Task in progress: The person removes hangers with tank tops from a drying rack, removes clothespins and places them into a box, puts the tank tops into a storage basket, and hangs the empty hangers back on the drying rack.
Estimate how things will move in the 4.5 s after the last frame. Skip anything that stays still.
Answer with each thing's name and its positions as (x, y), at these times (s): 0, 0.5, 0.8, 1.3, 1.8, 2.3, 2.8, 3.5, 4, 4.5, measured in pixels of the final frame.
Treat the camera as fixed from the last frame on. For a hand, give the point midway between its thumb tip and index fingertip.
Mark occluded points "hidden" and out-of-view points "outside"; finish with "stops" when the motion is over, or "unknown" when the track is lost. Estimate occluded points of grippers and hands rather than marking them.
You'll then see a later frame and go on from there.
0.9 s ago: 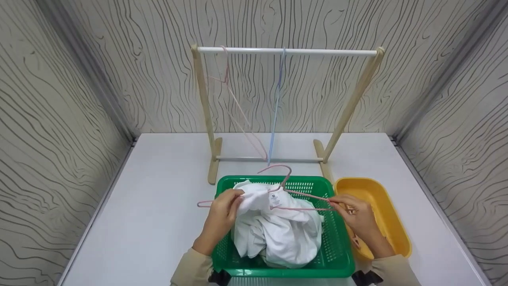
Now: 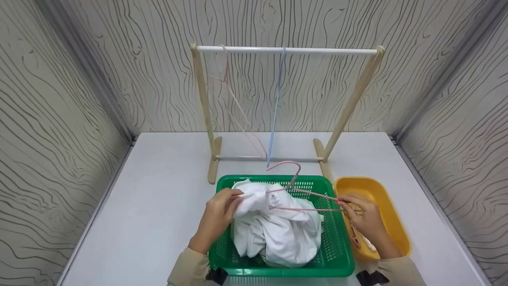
pink wire hanger: (291, 198) (303, 199) (310, 200) (320, 199) (340, 198) (361, 188) (355, 181) (349, 178) (345, 174) (338, 166)
left hand: (248, 204) (244, 203) (242, 202) (235, 198) (231, 198) (233, 199) (246, 205) (263, 232) (264, 236) (257, 226)
right hand: (343, 209) (357, 209) (365, 211) (378, 211) (400, 214) (418, 214) (410, 206) (405, 205) (402, 202) (396, 194)

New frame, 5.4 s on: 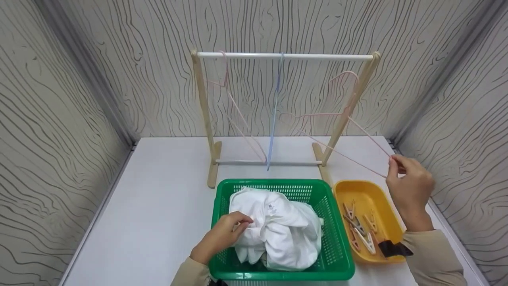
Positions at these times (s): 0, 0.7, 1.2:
pink wire hanger: (343, 133) (349, 115) hidden
right hand: (398, 163) (402, 148) unknown

